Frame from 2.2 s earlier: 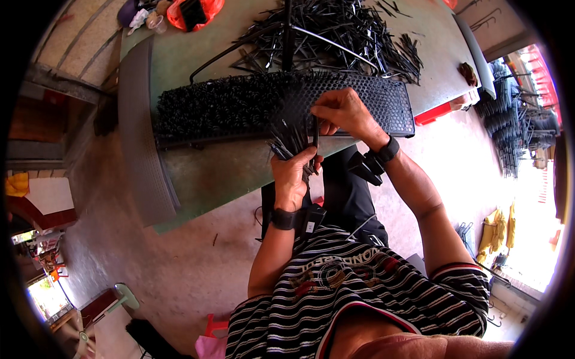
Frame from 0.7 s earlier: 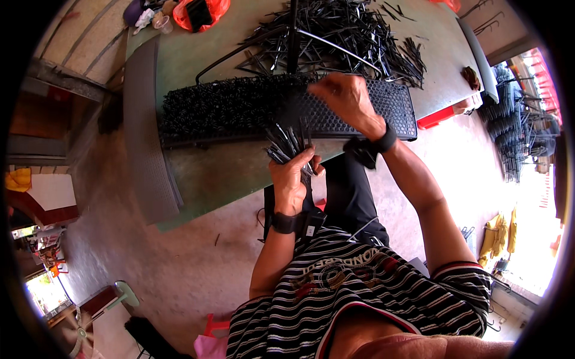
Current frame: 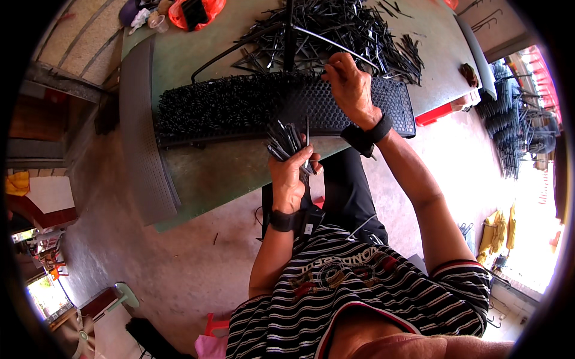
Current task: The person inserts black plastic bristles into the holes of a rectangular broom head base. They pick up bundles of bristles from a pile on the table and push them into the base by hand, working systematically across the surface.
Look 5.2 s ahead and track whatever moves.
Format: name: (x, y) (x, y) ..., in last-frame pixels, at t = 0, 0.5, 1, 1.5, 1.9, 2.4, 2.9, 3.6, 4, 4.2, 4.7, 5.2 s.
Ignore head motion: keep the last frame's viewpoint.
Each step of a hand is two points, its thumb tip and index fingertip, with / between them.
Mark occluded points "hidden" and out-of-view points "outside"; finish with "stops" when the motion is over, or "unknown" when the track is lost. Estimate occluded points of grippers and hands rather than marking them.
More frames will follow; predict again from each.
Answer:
bundle of black plastic bristles: (289, 144) (290, 145) (290, 146) (284, 149) (282, 146) (283, 145) (281, 148) stops
left hand: (310, 146)/(303, 139) (312, 147)/(305, 140) (307, 145)/(307, 138) (301, 151)/(299, 144) (296, 148)/(295, 141) (302, 149)/(301, 142) (301, 152)/(296, 146) (301, 152)/(297, 146) (299, 152)/(294, 143) (298, 152)/(293, 142) (301, 150)/(295, 140) (299, 151)/(294, 146)
right hand: (329, 68)/(332, 61) (321, 85)/(323, 83) (333, 121)/(329, 117) (322, 172)/(313, 158) (320, 165)/(310, 155) (306, 135)/(307, 134) (318, 77)/(325, 63) (300, 98)/(307, 96) (312, 78)/(317, 70) (305, 82)/(307, 76) (303, 122)/(305, 120) (303, 88)/(305, 78)

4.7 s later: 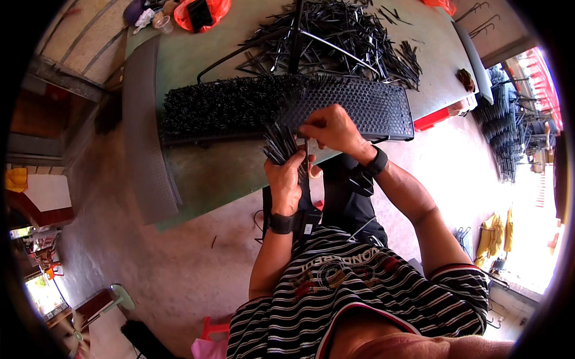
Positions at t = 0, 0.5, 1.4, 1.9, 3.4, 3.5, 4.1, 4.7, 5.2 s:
bundle of black plastic bristles: (282, 147) (281, 149) (285, 145) (276, 147) (266, 156) (266, 156) (269, 155) (267, 156) (273, 158)
left hand: (305, 150)/(299, 141) (302, 152)/(297, 147) (297, 143)/(293, 134) (292, 145)/(286, 135) (286, 157)/(279, 147) (284, 157)/(279, 147) (291, 155)/(286, 146) (287, 157)/(283, 151) (295, 159)/(290, 150)
right hand: (307, 123)/(308, 122) (307, 90)/(310, 81) (302, 128)/(299, 125) (304, 138)/(304, 139) (311, 90)/(320, 79) (309, 90)/(316, 79) (294, 129)/(293, 125) (296, 94)/(300, 89) (289, 139)/(290, 135)

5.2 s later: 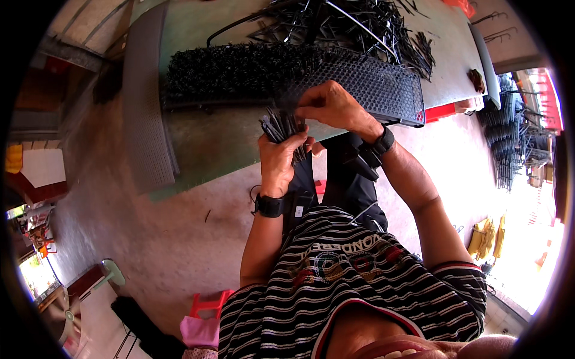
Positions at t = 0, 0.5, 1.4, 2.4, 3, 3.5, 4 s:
right hand: (301, 110)/(302, 106) (318, 65)/(324, 57) (310, 112)/(304, 110) (312, 69)/(315, 59) (300, 121)/(301, 117) (308, 112)/(305, 108) (312, 104)/(310, 102)

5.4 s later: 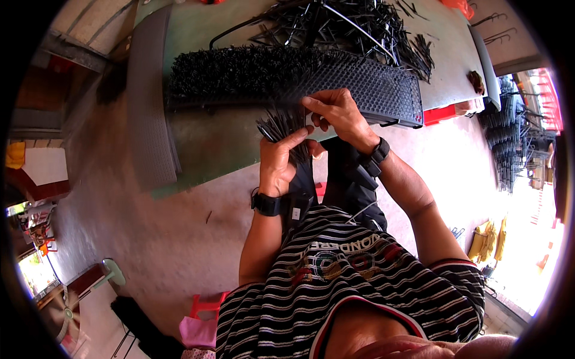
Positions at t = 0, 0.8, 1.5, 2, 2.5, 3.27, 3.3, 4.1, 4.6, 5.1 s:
bundle of black plastic bristles: (284, 128) (270, 130) (274, 129) (270, 130) (271, 131) (289, 127) (289, 128) (305, 127) (296, 127) (290, 126)
left hand: (304, 129)/(299, 120) (291, 131)/(286, 126) (295, 126)/(292, 120) (291, 129)/(285, 125) (292, 132)/(287, 125) (308, 127)/(307, 119) (307, 128)/(306, 120) (328, 134)/(324, 123) (310, 122)/(311, 114) (310, 127)/(310, 122)
right hand: (307, 99)/(304, 105) (296, 82)/(295, 77) (298, 95)/(300, 96) (306, 76)/(312, 65) (295, 91)/(293, 85) (321, 68)/(327, 62) (320, 69)/(326, 62) (313, 100)/(310, 97) (330, 136)/(329, 124) (326, 101)/(323, 101)

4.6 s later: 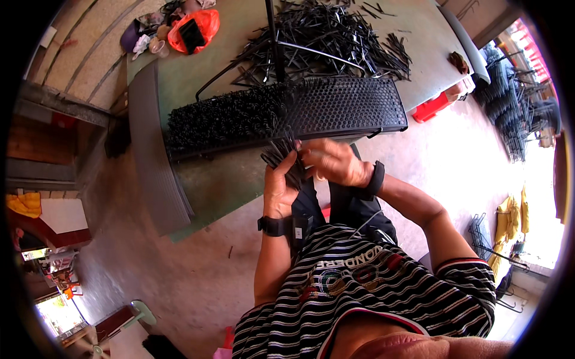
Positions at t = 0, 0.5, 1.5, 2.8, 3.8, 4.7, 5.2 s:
bundle of black plastic bristles: (284, 159) (279, 159) (271, 163) (275, 165) (280, 166) (277, 169) (292, 166)
left hand: (294, 152)/(296, 144) (296, 156)/(297, 151) (291, 160)/(286, 155) (292, 164)/(292, 154) (294, 164)/(296, 158) (294, 168)/(292, 161) (310, 170)/(309, 164)
right hand: (313, 162)/(308, 152) (305, 130)/(304, 129) (288, 132)/(289, 128) (289, 113)/(287, 109) (297, 120)/(298, 128) (280, 124)/(282, 119) (289, 122)/(290, 124)

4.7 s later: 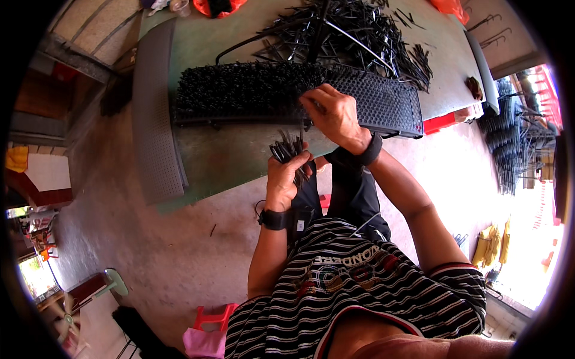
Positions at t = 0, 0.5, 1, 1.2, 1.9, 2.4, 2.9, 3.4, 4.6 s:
bundle of black plastic bristles: (289, 151) (307, 151) (294, 153) (291, 152) (316, 136) (319, 133) (304, 135) (304, 136) (309, 137)
left hand: (308, 152)/(306, 145) (325, 158)/(324, 152) (313, 155)/(312, 148) (310, 153)/(309, 146) (330, 132)/(334, 127) (337, 137)/(334, 132) (323, 138)/(321, 130) stops
right hand: (304, 105)/(306, 100) (315, 105)/(313, 107) (308, 97)/(309, 89) (303, 104)/(302, 100) (347, 145)/(348, 133) (337, 118)/(337, 123) (347, 71)/(354, 62) (329, 76)/(331, 74) (327, 81)/(327, 78)

